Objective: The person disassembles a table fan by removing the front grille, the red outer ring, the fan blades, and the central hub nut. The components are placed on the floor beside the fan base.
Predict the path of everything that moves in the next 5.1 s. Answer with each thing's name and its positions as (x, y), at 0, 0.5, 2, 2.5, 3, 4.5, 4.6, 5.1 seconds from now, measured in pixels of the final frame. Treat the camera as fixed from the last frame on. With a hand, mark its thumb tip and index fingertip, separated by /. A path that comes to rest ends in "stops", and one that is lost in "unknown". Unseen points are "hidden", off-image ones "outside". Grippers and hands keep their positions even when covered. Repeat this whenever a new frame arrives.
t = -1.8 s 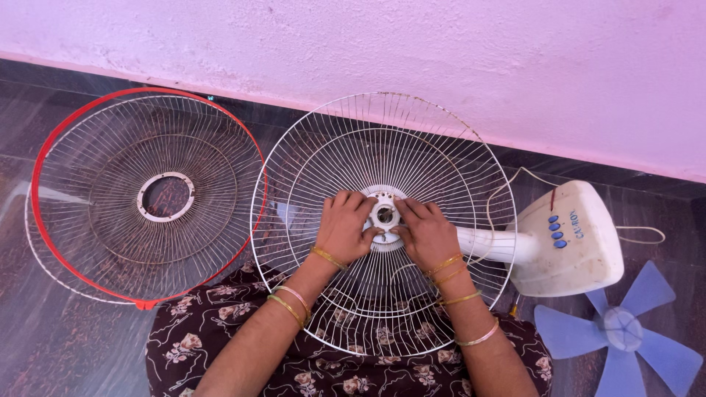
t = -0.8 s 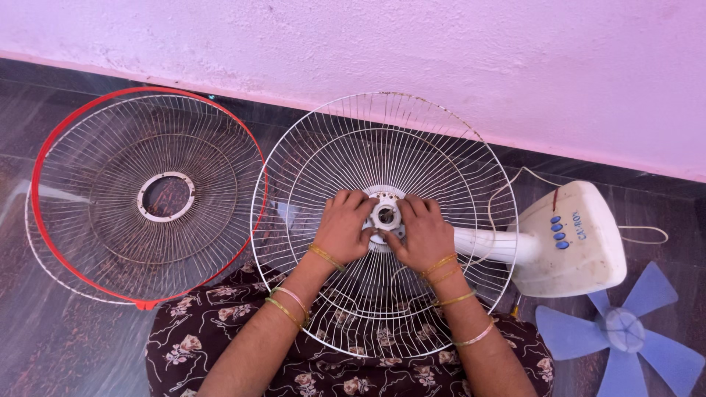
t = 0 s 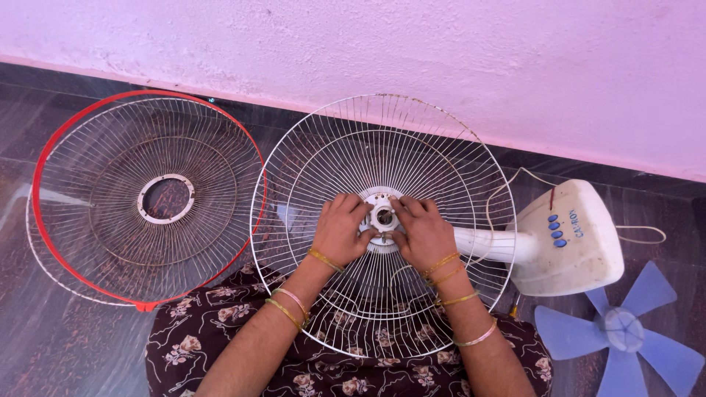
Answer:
left hand: (375, 235)/(372, 209) (373, 236)/(380, 199) (374, 235)/(373, 206) (381, 237)/(369, 208) (377, 235)/(378, 201) (384, 241)/(369, 209) (386, 240)/(368, 208) (382, 252)/(378, 200)

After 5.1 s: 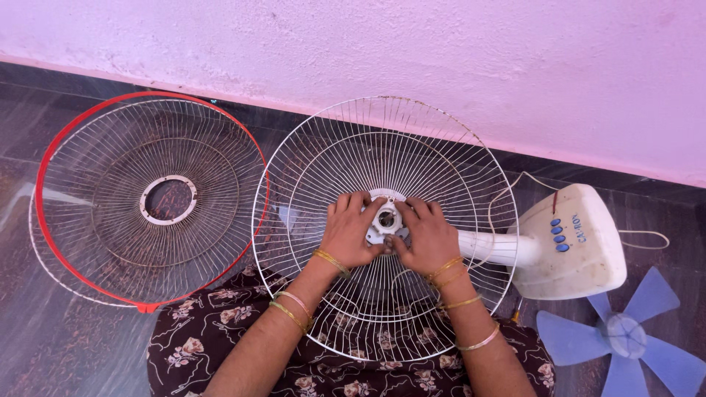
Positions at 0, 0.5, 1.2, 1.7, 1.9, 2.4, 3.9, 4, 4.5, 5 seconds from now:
left hand: (386, 252)/(382, 201) (389, 245)/(372, 210) (391, 249)/(373, 207) (390, 244)/(375, 198) (388, 243)/(377, 205) (388, 246)/(371, 223) (385, 244)/(377, 203) (385, 243)/(377, 204) (385, 236)/(366, 221) (390, 252)/(376, 196)
right hand: (392, 240)/(398, 203) (406, 229)/(399, 207) (403, 229)/(398, 204) (399, 237)/(400, 206) (401, 233)/(399, 206) (406, 218)/(401, 206) (399, 236)/(400, 206) (401, 234)/(399, 206) (408, 220)/(403, 207) (403, 237)/(402, 208)

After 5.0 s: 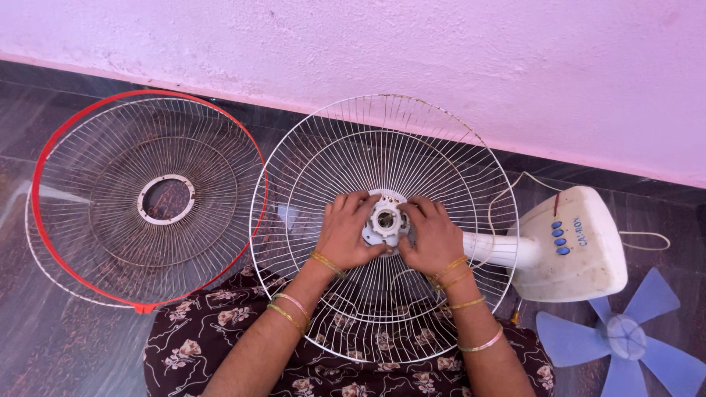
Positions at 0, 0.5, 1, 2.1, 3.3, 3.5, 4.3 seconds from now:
white plastic ring nut: (386, 219) (387, 218) (388, 216) (400, 211) (522, 281) (584, 321) (576, 376)
left hand: (389, 252)/(375, 196) (377, 237)/(378, 205) (388, 237)/(374, 204) (390, 232)/(391, 191) (493, 299)/(506, 273) (548, 341)/(571, 317) outside/(569, 355)
right hand: (403, 237)/(401, 208) (400, 236)/(403, 205) (405, 232)/(403, 205) (418, 223)/(418, 200) (540, 289)/(541, 281) (597, 332)/(603, 325) (584, 384)/(587, 382)

